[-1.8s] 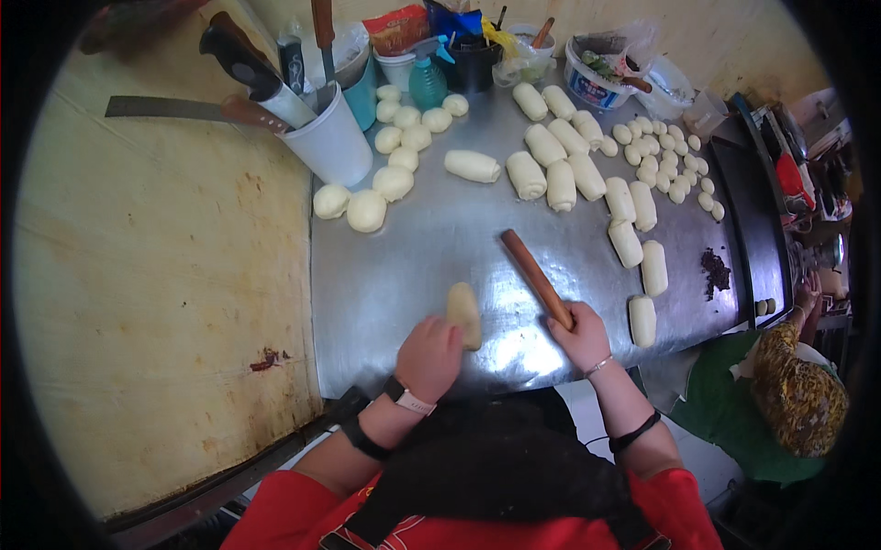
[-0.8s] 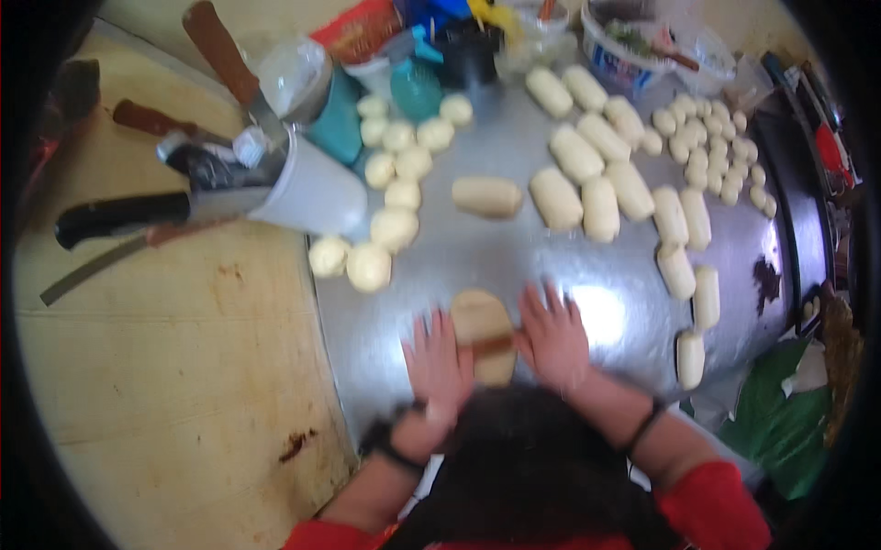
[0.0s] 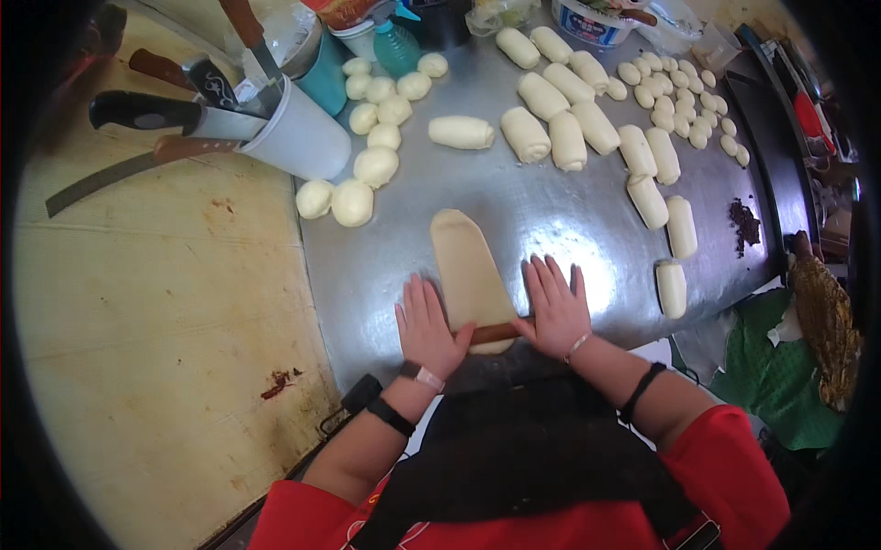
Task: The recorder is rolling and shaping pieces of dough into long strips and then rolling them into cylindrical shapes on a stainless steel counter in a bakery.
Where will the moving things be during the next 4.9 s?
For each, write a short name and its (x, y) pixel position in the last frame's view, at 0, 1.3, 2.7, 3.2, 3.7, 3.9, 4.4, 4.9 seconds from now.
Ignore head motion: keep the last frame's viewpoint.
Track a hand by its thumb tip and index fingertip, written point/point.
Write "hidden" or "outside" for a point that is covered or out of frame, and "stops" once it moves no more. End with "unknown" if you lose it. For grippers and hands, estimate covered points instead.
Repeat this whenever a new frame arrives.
wooden rolling pin: (493, 333) (452, 185) stops
piece of white dough: (471, 280) (473, 294) (486, 289) (485, 289) (482, 276) (492, 287) (481, 267) (492, 302)
left hand: (462, 314)/(415, 279) (445, 240)/(434, 230) (491, 380)/(484, 359) (443, 266)/(436, 255) (430, 184)/(432, 172) (464, 241)/(459, 223) (482, 297)/(480, 275) (501, 343)/(495, 317)
right hand: (518, 314)/(528, 264) (461, 238)/(458, 217) (541, 368)/(540, 348) (509, 263)/(502, 244) (450, 183)/(440, 174) (480, 242)/(467, 223) (497, 295)/(485, 278) (517, 331)/(502, 311)

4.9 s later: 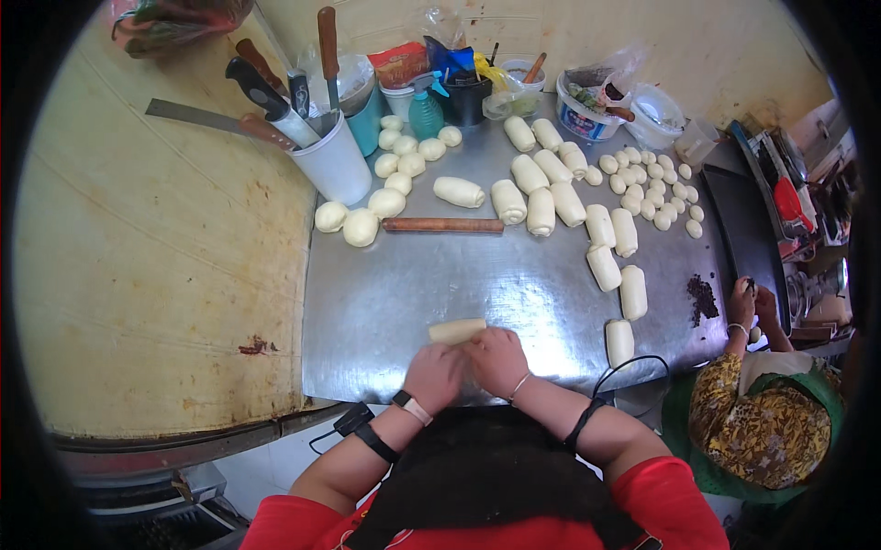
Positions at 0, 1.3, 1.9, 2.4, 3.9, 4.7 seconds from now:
wooden rolling pin: (443, 225) (443, 225) (443, 225) (443, 225) (510, 308) (505, 301)
piece of white dough: (457, 331) (448, 394) (604, 272) (587, 275) stops
piece of white dough: (387, 203) (387, 203) (387, 203) (373, 212) (432, 353) (442, 319)
left hand: (458, 367)/(457, 342) (426, 402)/(431, 400) (439, 359)/(439, 346) (395, 215)/(370, 192) (463, 381)/(451, 342) (431, 332)/(421, 291)
right hand: (474, 359)/(463, 339) (458, 406)/(442, 380) (566, 289)/(604, 248) (748, 227)/(797, 244) (519, 348)/(530, 337) (512, 339)/(523, 331)

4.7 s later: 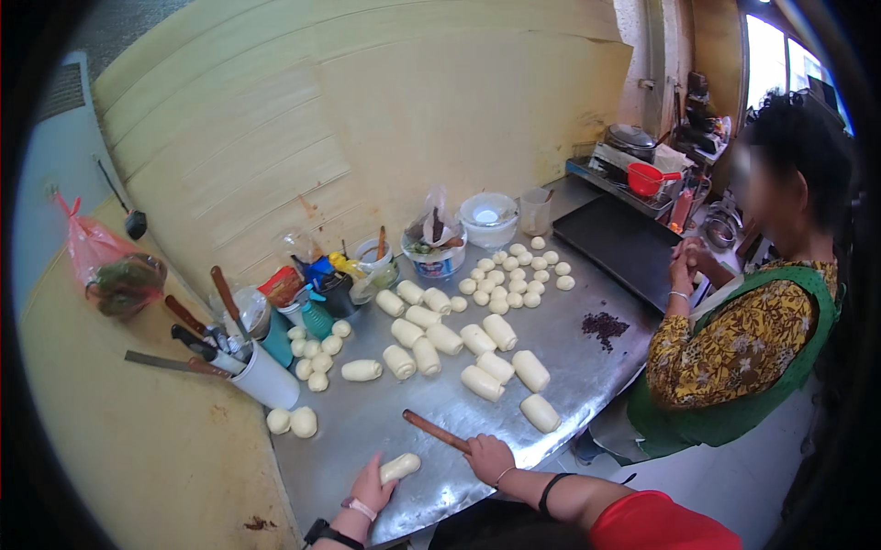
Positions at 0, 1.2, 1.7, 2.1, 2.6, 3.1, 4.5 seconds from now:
wooden rolling pin: (440, 433) (437, 437) (440, 448) (443, 452) (443, 458) (444, 463) (400, 497)
piece of white dough: (399, 467) (402, 496) (382, 464) (406, 507) (383, 492) (398, 503) (398, 489)
left hand: (396, 481)/(373, 454) (367, 494)/(363, 497) (365, 444)/(346, 434) (405, 524)/(385, 498) (381, 497)/(373, 496) (416, 500)/(391, 486) (384, 498)/(373, 491)
right hand: (464, 457)/(470, 448) (458, 459)/(463, 449) (463, 469)/(468, 457) (464, 472)/(470, 464) (467, 479)/(472, 470) (466, 481)/(471, 471) (424, 494)/(423, 471)

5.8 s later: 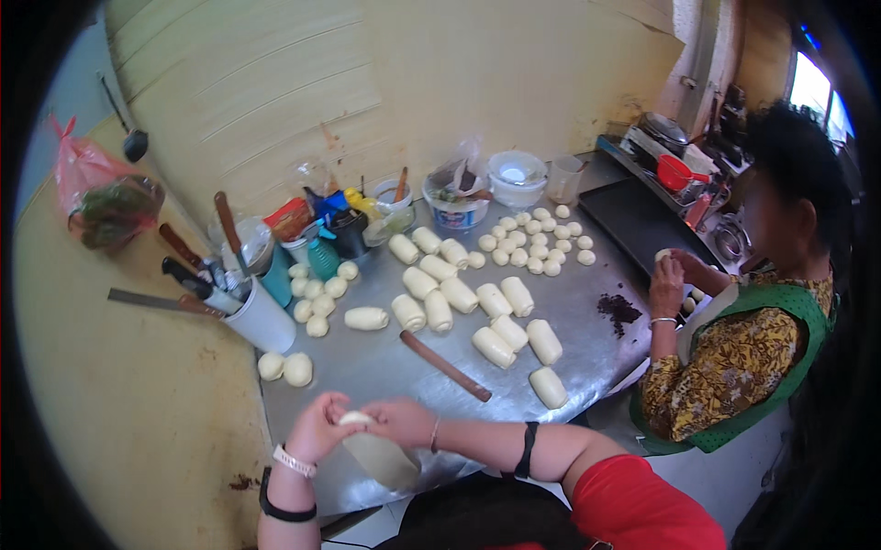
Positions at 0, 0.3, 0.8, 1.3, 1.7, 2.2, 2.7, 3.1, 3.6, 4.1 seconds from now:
piece of white dough: (374, 451) (355, 391) (379, 410) (380, 411) (386, 418) (385, 418) (387, 416) (390, 415) (378, 401) (387, 417)
left hand: (362, 428)/(351, 411) (355, 418)/(354, 411) (400, 471)/(394, 455) (413, 462)/(409, 450) (406, 478)/(401, 462) (355, 415)/(349, 408) (342, 365)/(339, 362) (365, 393)/(356, 382) (379, 422)/(371, 402) (387, 434)/(377, 415)
right hand: (363, 440)/(356, 425) (372, 406)/(366, 404) (427, 449)/(416, 440) (417, 461)/(409, 453) (438, 470)/(432, 460) (393, 411)/(387, 391) (350, 359)/(353, 356) (384, 385)/(372, 377) (393, 412)/(383, 404) (402, 428)/(393, 417)

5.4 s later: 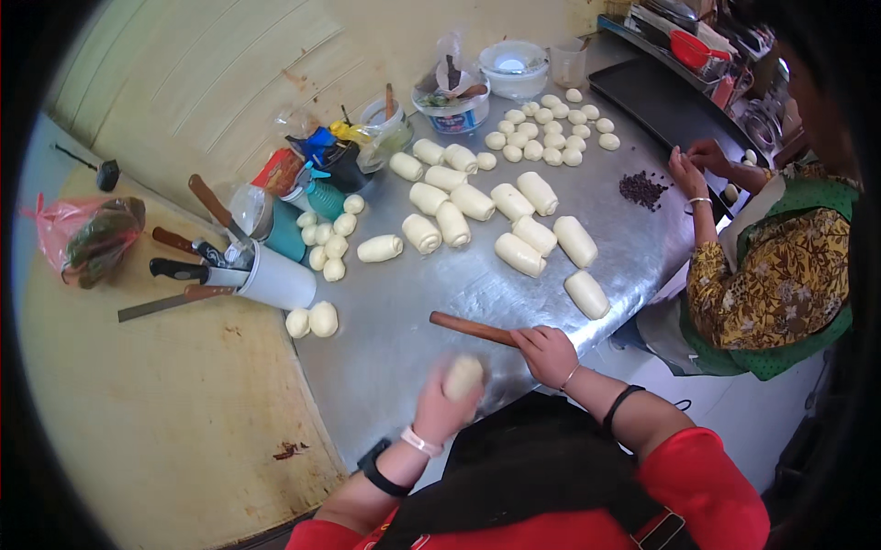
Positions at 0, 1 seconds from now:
piece of white dough: (463, 377) (486, 261)
left hand: (479, 403)/(467, 373) (345, 338)/(329, 320)

